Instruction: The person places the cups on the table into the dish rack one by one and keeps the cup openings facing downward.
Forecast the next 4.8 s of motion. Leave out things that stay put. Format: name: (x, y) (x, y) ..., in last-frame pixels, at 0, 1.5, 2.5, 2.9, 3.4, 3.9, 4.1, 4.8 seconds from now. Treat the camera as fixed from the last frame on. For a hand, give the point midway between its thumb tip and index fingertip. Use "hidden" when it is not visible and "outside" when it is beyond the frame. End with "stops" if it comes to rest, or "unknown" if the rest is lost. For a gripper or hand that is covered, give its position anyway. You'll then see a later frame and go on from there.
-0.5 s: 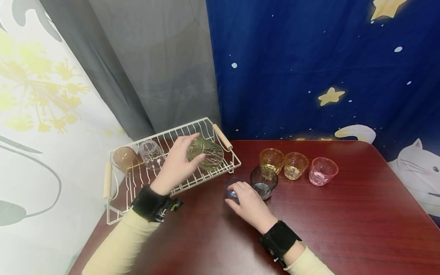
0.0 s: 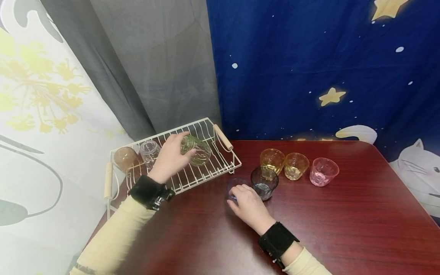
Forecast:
green glass cup: (196, 150) (179, 148) (176, 148) (176, 148) (173, 146) stops
blue glass cup: (236, 190) (236, 190) (236, 190) (236, 192) (236, 190) (239, 184) (241, 180) (245, 179)
left hand: (196, 140) (182, 139) (179, 136) (180, 136) (183, 130) (202, 137) (211, 143) (233, 172)
right hand: (232, 199) (233, 201) (235, 201) (235, 203) (235, 197) (241, 190) (245, 185) (256, 184)

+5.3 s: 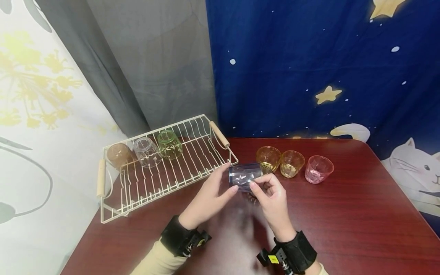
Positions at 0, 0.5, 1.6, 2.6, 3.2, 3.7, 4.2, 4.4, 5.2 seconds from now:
blue glass cup: (245, 176) (244, 178) (239, 173) (221, 154) (210, 146) (204, 142) (200, 140) (200, 139) (200, 134)
left hand: (237, 175) (239, 174) (237, 167) (222, 147) (212, 139) (207, 135) (202, 134) stops

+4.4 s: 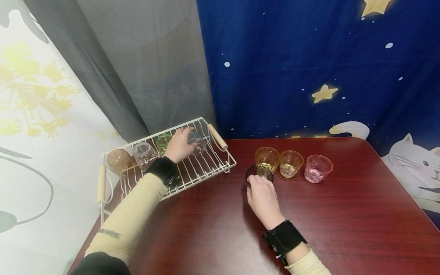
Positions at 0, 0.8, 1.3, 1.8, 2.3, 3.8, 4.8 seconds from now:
left hand: (199, 136) (200, 133) (198, 134) (198, 133) (197, 132) (216, 147) (237, 175)
right hand: (252, 186) (252, 186) (252, 185) (252, 186) (252, 186) (257, 182) (264, 181)

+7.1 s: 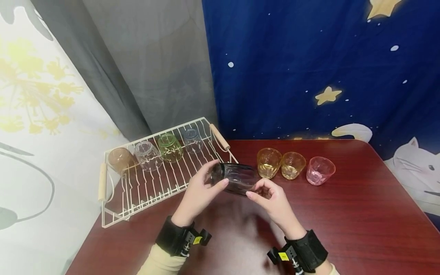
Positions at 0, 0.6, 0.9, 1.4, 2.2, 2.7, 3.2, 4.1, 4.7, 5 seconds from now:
dark gray glass cup: (235, 178) (218, 169) (205, 167) (183, 165) (156, 168) (140, 178) (129, 188) (131, 191) stops
left hand: (226, 171) (212, 162) (200, 158) (180, 158) (154, 162) (138, 170) (128, 180) stops
right hand: (254, 193) (265, 182) (278, 174) (301, 167) (315, 167) (317, 170) (315, 170) (316, 170) (320, 168) (323, 164)

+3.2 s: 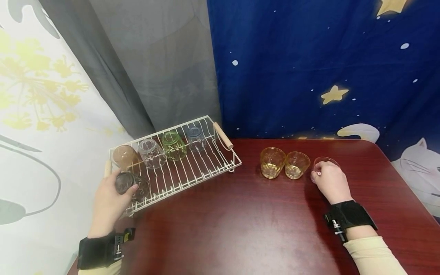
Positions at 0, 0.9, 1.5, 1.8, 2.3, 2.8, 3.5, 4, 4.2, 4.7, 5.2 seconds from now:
pink glass cup: (324, 170) (324, 169) (325, 169) (328, 165) (328, 160) (311, 157) (274, 164) (262, 172) (256, 173) (250, 174) (250, 174)
left hand: (131, 177) (133, 179) (132, 179) (132, 177) (146, 164) (180, 162) (224, 167) (242, 168) (246, 167) stops
right hand: (319, 171) (320, 171) (324, 168) (328, 164) (330, 157) (317, 155) (286, 165) (276, 174) (271, 176) (266, 178) (264, 179)

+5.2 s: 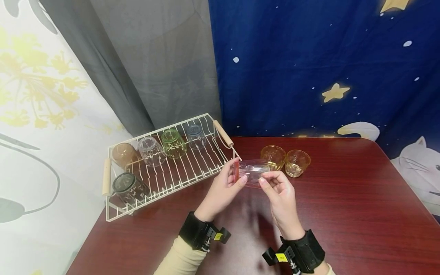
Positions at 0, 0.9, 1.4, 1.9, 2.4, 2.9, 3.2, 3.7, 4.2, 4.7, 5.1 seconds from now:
pink glass cup: (252, 173) (244, 164) (231, 159) (210, 157) (185, 159) (170, 167) (162, 170) (158, 174) (159, 177) stops
left hand: (247, 167) (241, 158) (228, 150) (209, 148) (184, 152) (168, 162) (160, 163) (158, 169) stops
right hand: (265, 178) (259, 177) (279, 161) (290, 159) (292, 162) (293, 163) (293, 163) (292, 163) (292, 163) (293, 164) (297, 163)

